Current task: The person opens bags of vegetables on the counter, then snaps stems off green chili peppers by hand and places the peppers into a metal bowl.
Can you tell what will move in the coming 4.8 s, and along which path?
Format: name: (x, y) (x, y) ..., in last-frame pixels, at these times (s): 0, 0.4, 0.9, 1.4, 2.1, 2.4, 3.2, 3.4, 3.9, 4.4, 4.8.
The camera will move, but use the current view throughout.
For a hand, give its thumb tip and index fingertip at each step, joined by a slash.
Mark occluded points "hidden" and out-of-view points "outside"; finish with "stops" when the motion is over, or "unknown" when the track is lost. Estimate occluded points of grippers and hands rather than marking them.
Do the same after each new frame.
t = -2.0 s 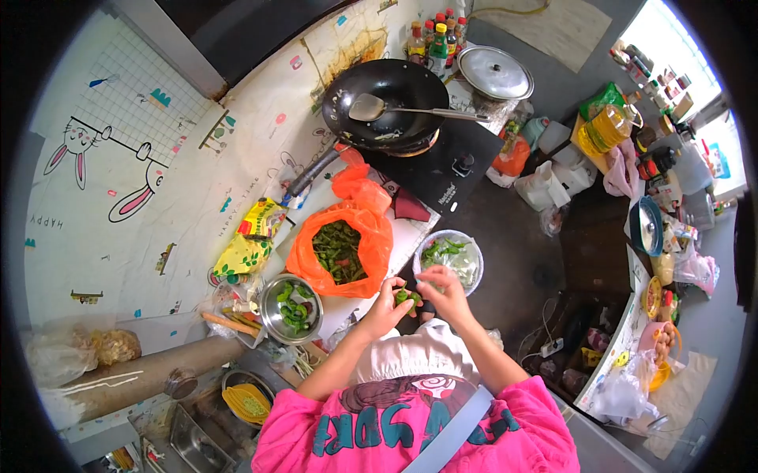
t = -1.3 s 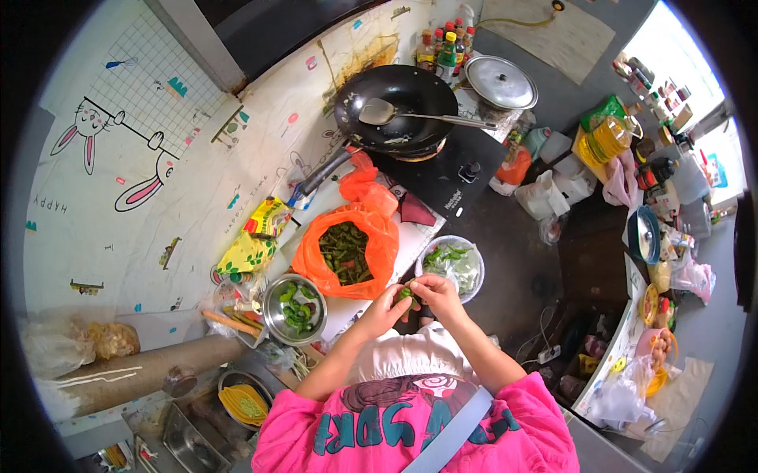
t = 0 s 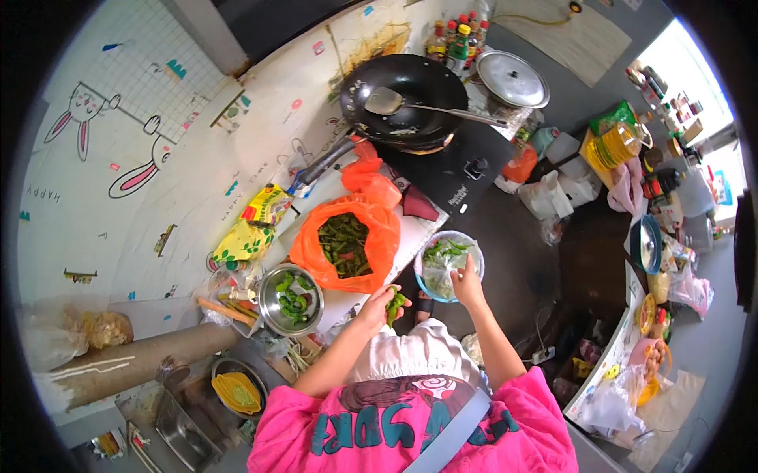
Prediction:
handful of green chili peppers: (394, 306) (359, 301) (290, 299) hidden hidden hidden hidden hidden hidden hidden hidden
handful of green chili peppers: hidden hidden hidden hidden hidden hidden (350, 278) (358, 286) (385, 302) (403, 293) (416, 289)
left hand: (391, 288)/(400, 286) (347, 287)/(354, 282) (283, 298)/(282, 293) (357, 280)/(354, 264) (369, 256)/(368, 251) (367, 262)/(363, 251) (361, 285)/(357, 268) (369, 295)/(371, 285) (392, 291)/(399, 293) (410, 283)/(414, 283) (427, 295)/(420, 278)
right hand: (454, 271)/(468, 254) (373, 300)/(368, 289) (344, 309)/(340, 298) (373, 286)/(360, 264) (390, 285)/(386, 261) (392, 287)/(385, 261) (361, 276)/(362, 273) (368, 283)/(372, 286) (399, 288)/(401, 286) (452, 273)/(448, 268) (466, 271)/(480, 261)

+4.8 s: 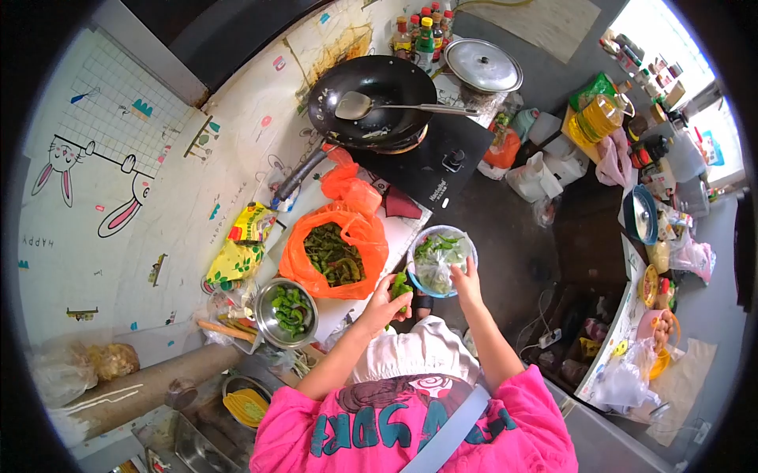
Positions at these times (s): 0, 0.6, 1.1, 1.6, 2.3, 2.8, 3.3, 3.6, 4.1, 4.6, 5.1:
handful of green chili peppers: (400, 291) (385, 307) (382, 315) (399, 312) (370, 307) (284, 310) hidden hidden hidden hidden hidden
left hand: (411, 296)/(404, 279) (390, 295)/(397, 288) (388, 301)/(397, 305) (402, 294)/(410, 298) (363, 287)/(375, 283) (282, 304)/(287, 300) (325, 280)/(317, 266) (344, 272)/(342, 257) (328, 263)/(326, 259) (308, 271)/(308, 266) (322, 283)/(320, 278)
right hand: (453, 266)/(467, 254) (399, 286)/(397, 292) (393, 296)/(393, 300) (418, 291)/(415, 287) (399, 278)/(404, 262) (356, 299)/(351, 281) (365, 276)/(352, 250) (366, 274)/(356, 248) (368, 279)/(358, 253) (343, 278)/(353, 245) (356, 269)/(349, 266)

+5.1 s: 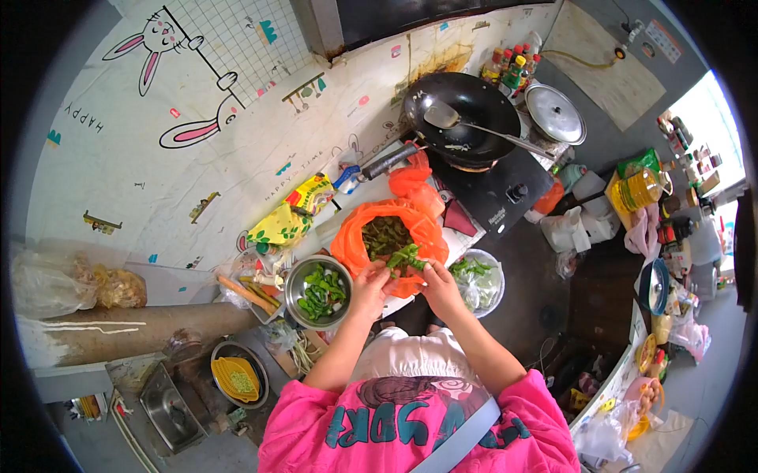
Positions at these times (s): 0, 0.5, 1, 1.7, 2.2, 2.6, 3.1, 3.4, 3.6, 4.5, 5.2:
handful of green chili peppers: (405, 258) (402, 278) (409, 278) (406, 294) (421, 314) (439, 309) (444, 310) (439, 312) (439, 315) (445, 318) (449, 311)
left hand: (387, 270)/(385, 265) (418, 301)/(412, 289) (410, 298)/(406, 285) (422, 295)/(421, 289) (446, 298)/(452, 305) (471, 302)/(471, 305) (472, 308)/(472, 295) (464, 311)/(466, 296) (458, 317)/(462, 301) (463, 305)/(472, 309) (468, 291)/(474, 297)
right hand: (427, 264)/(419, 261) (422, 274)/(414, 272) (429, 280)/(422, 274) (424, 287)/(420, 279) (452, 294)/(454, 297) (478, 295)/(474, 297) (507, 289)/(499, 287) (486, 297)/(484, 286) (465, 308)/(467, 298) (473, 306)/(477, 305) (483, 290)/(481, 286)

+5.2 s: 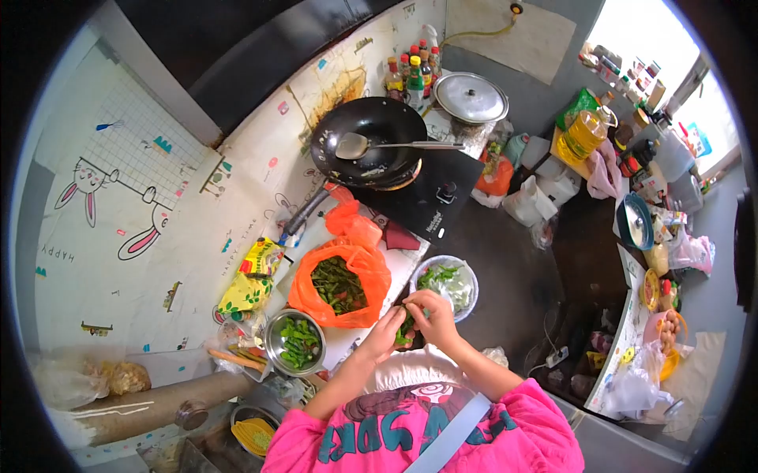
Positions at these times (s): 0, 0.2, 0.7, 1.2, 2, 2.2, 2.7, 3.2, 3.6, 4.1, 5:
handful of green chili peppers: (406, 329) (408, 323) (396, 320) (351, 331) (291, 338) (291, 338) (291, 338) hidden hidden hidden hidden
handful of green chili peppers: hidden hidden hidden hidden hidden hidden hidden hidden (325, 289) (352, 294) (399, 298)
left hand: (402, 310)/(411, 313) (406, 307)/(416, 307) (389, 310)/(396, 301) (332, 330)/(334, 319) (319, 314)/(318, 304) (331, 306)/(334, 297) (348, 306)/(347, 293) (340, 305)/(342, 298) (324, 300)/(322, 292) (348, 305)/(346, 295) (392, 306)/(391, 299)
right hand: (411, 305)/(409, 303) (435, 294)/(430, 288) (439, 295)/(435, 296) (354, 324)/(346, 321) (348, 327)/(343, 314) (355, 313)/(348, 293) (365, 308)/(365, 286) (367, 310)/(366, 287) (358, 313)/(357, 294) (365, 301)/(362, 295) (458, 287)/(457, 276)

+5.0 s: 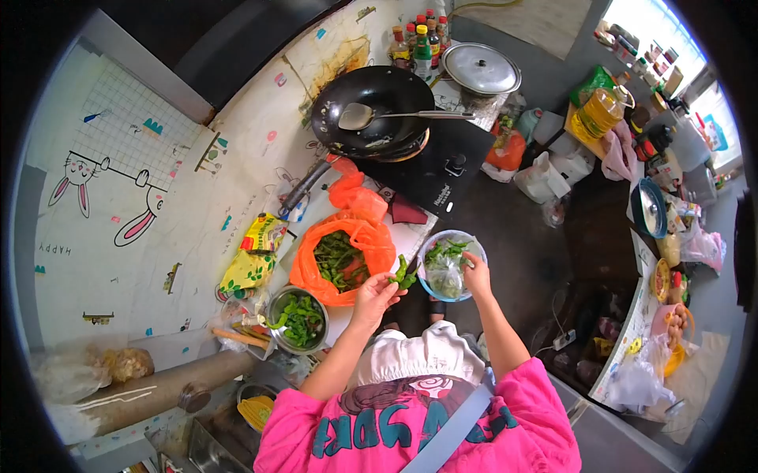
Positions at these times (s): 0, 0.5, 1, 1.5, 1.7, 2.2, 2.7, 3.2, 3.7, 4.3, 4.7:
handful of green chili peppers: (403, 276) (399, 276) (389, 290) (377, 301) (378, 298) (395, 302) (413, 296) (415, 299) (420, 288) (419, 288) (410, 293)
left hand: (395, 284)/(394, 277) (396, 290)/(395, 275) (383, 294)/(384, 282) (361, 283)/(369, 287) (383, 296)/(378, 294) (404, 301)/(410, 297) (421, 291)/(427, 293) (423, 296)/(427, 295) (430, 292)/(432, 288) (433, 296)/(437, 285) (417, 294)/(426, 286)
right hand: (466, 264)/(466, 253) (411, 272)/(405, 267) (396, 299)/(391, 288) (388, 300)/(386, 300) (395, 295)/(393, 300) (410, 296)/(413, 303) (431, 293)/(434, 290) (437, 302)/(436, 298) (444, 282)/(439, 284) (454, 264)/(451, 258) (414, 287)/(410, 285)

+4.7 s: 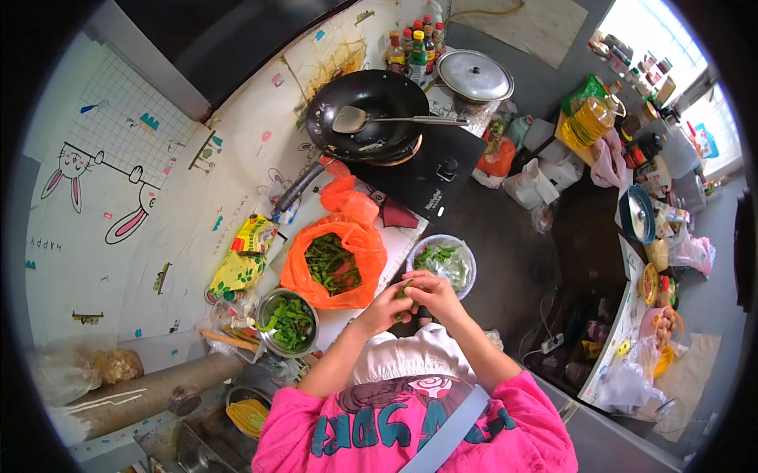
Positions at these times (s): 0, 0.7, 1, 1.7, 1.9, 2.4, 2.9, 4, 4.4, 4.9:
handful of green chili peppers: (403, 296) (411, 310) (414, 303) (370, 298) (345, 308) (287, 321) stops
handful of green chili peppers: hidden hidden hidden hidden hidden hidden hidden (321, 272) (324, 272) (371, 278)
left hand: (410, 296)/(419, 289) (407, 290)/(419, 298) (413, 283)/(426, 290) (347, 287)/(370, 283) (318, 303)/(335, 294) (264, 328)/(267, 320) (324, 289)/(326, 280) (327, 279)/(325, 273) (335, 285)/(325, 278) (365, 277)/(363, 276)
right hand: (408, 290)/(404, 288) (418, 290)/(419, 284) (452, 270)/(448, 262) (389, 293)/(387, 280) (355, 312)/(349, 294) (324, 334)/(317, 316) (352, 304)/(344, 285) (361, 300)/(357, 281) (345, 296)/(335, 272) (382, 294)/(380, 278)

